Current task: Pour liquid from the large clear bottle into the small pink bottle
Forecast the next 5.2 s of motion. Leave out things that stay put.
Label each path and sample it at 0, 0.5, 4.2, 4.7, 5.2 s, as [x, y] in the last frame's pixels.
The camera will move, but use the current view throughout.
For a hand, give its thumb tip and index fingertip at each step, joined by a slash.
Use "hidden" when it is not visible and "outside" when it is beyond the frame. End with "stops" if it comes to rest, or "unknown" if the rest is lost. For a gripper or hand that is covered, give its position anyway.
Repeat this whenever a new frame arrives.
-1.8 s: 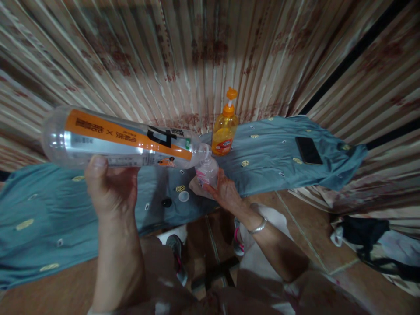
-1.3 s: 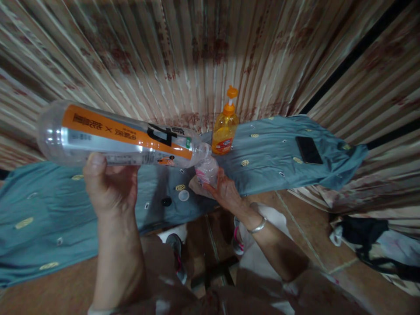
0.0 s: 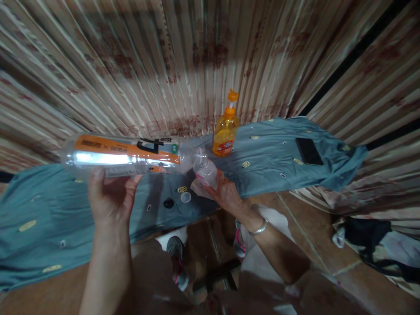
large clear bottle with orange label: [128, 156] [123, 154] [124, 124] [128, 121] [131, 116]
left hand: [106, 165]/[113, 153] [101, 165]/[101, 152] [114, 139]/[100, 116] [117, 134]/[101, 117] unknown

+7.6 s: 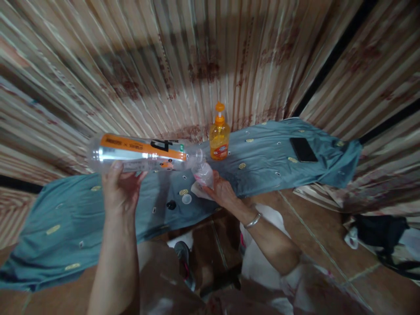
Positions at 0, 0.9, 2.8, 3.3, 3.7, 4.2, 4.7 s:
large clear bottle with orange label: [139, 151] [147, 183] hidden hidden hidden [142, 173] [142, 173]
right hand: [204, 186]/[208, 176] [207, 186]/[211, 174] [209, 187]/[214, 174] [208, 187]/[213, 175] [208, 187]/[215, 169] stops

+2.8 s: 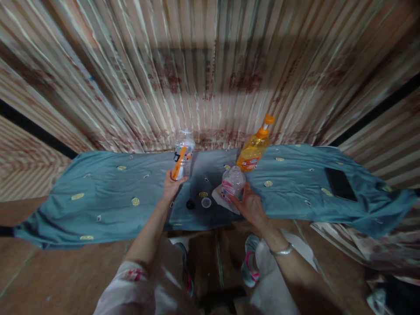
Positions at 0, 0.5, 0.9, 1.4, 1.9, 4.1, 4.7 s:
small bottle with pink label: [232, 184] [231, 183] [231, 182] [230, 181] [230, 180] hidden [216, 178]
white tissue: [220, 198] [220, 198] [220, 198] [220, 198] [220, 198] [220, 198] [231, 188]
right hand: [231, 195]/[238, 183] [230, 194]/[237, 184] [230, 194]/[241, 178] [229, 194]/[240, 176] [231, 195]/[241, 178] [246, 195]/[246, 182] [225, 200]/[221, 189]

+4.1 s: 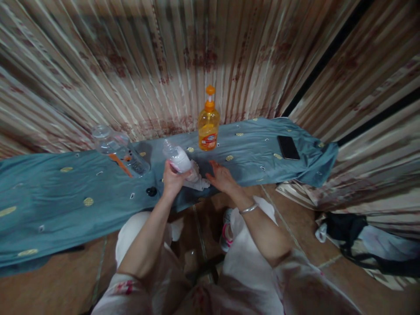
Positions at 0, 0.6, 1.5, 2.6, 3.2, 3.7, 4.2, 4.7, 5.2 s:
small bottle with pink label: hidden [173, 163] [178, 161] [179, 167] [186, 167] [175, 164] [181, 163] [179, 163] [183, 161]
white tissue: [196, 179] [193, 170] [189, 157] [181, 154] [200, 170] [202, 181] [203, 182] [203, 179] [204, 185]
right hand: [207, 174]/[208, 162] [190, 183]/[186, 174] [189, 168]/[184, 155] [184, 175]/[172, 160] [193, 153]/[182, 162] [190, 162]/[182, 171] [193, 165]/[185, 167] [195, 159]/[185, 162] [193, 162]/[184, 167]

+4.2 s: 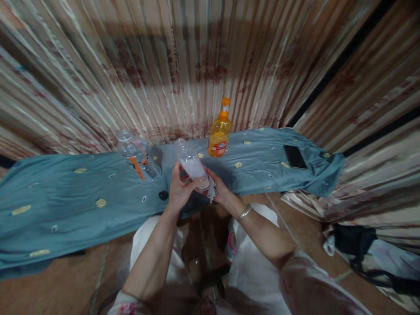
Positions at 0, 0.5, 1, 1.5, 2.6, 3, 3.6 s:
small bottle with pink label: [194, 168] [192, 168] [197, 165] [188, 164] [208, 178] [201, 178] [200, 182]
white tissue: [211, 187] [211, 184] [213, 190] [206, 182] [210, 158] [207, 159] [195, 163]
right hand: [205, 170]/[198, 172] [207, 165]/[197, 167] [205, 167]/[196, 172] [202, 170]/[196, 169] [217, 151]/[208, 152] [206, 172]/[204, 153] [198, 167]/[197, 167]

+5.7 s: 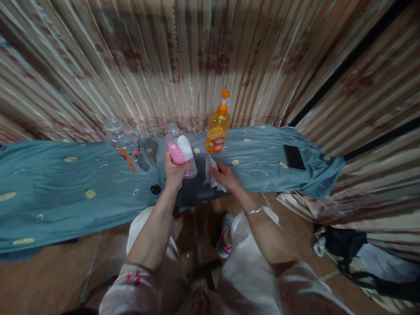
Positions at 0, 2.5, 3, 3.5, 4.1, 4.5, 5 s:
small bottle with pink label: hidden [157, 157] [155, 157] [168, 160] [182, 163] stops
black bottle cap: [156, 189] hidden [160, 193] [176, 197] [187, 145] [174, 133] [162, 136]
right hand: [208, 168]/[207, 170] [162, 196]/[163, 183] [159, 195]/[158, 188] [176, 199]/[174, 190] [195, 153]/[196, 147] [188, 140]/[196, 136] [177, 144]/[185, 136]

